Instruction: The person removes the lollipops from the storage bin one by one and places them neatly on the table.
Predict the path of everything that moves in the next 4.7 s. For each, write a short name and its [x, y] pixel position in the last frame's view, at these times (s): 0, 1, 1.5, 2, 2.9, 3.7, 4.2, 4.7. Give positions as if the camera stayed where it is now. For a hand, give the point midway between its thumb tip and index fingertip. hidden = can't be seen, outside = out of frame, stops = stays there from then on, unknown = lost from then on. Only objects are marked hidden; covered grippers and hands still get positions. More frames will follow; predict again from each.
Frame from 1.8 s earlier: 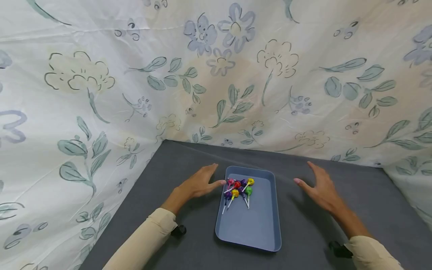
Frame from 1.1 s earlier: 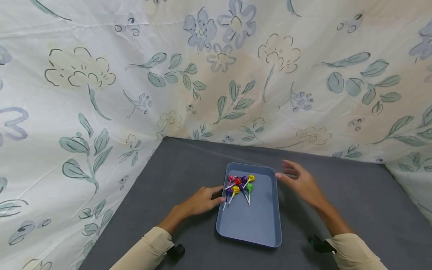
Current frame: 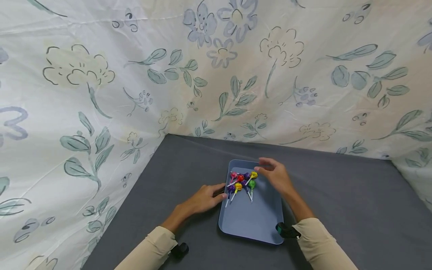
yellow lollipop: [253, 175] [253, 175] [252, 175] [253, 170] [272, 169] [294, 180] [306, 186] [314, 186]
right hand: [259, 164] [255, 172] [255, 173] [256, 168] [277, 168] [299, 179] [313, 186] [320, 188]

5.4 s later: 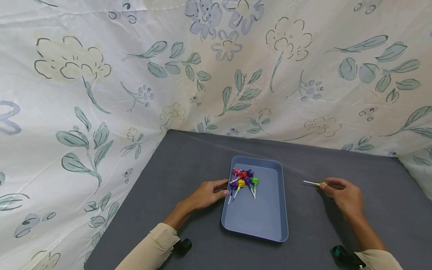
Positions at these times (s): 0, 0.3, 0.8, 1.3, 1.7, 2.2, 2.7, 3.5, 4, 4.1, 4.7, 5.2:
right hand: [326, 184] [324, 181] [313, 175] [301, 168] [291, 165] [279, 164] [270, 163] [257, 169] [255, 174] [255, 175] [255, 177] [256, 173]

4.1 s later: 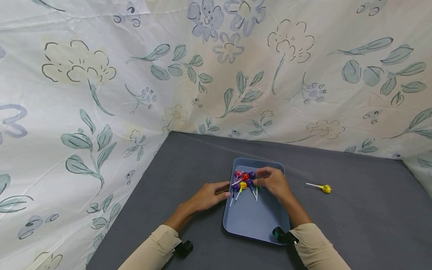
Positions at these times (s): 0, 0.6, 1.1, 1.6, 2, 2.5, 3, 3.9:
green lollipop: [257, 187] [257, 187] [256, 184] [259, 177] [269, 175] [278, 177] [292, 183] [316, 192]
right hand: [257, 178] [256, 180] [258, 176] [262, 171] [270, 173] [281, 176] [294, 182] [318, 191]

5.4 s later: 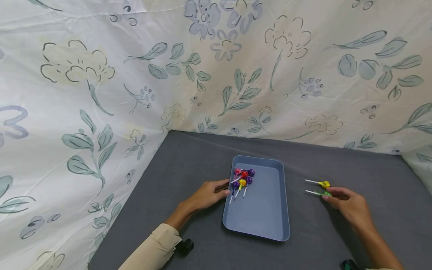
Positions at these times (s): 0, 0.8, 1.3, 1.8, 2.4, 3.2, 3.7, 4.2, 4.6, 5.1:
right hand: [328, 192] [322, 183] [308, 177] [292, 170] [281, 163] [266, 163] [258, 166] [253, 168] stops

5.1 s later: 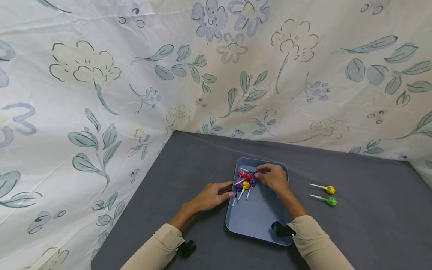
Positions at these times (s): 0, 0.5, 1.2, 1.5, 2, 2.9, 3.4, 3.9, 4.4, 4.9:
purple lollipop: [255, 174] [261, 170] [272, 169] [279, 172] [291, 179] [318, 195] [328, 206] [332, 213] [333, 210] [333, 209]
right hand: [258, 173] [264, 170] [275, 168] [281, 171] [293, 177] [321, 195] [332, 203] [337, 207] stops

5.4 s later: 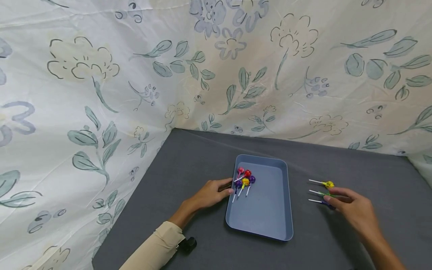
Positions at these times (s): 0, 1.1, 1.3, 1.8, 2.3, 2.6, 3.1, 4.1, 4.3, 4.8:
right hand: [329, 193] [299, 179] [294, 177] [285, 168] [276, 165] [272, 163] [263, 163] [253, 173] [252, 176] [252, 177]

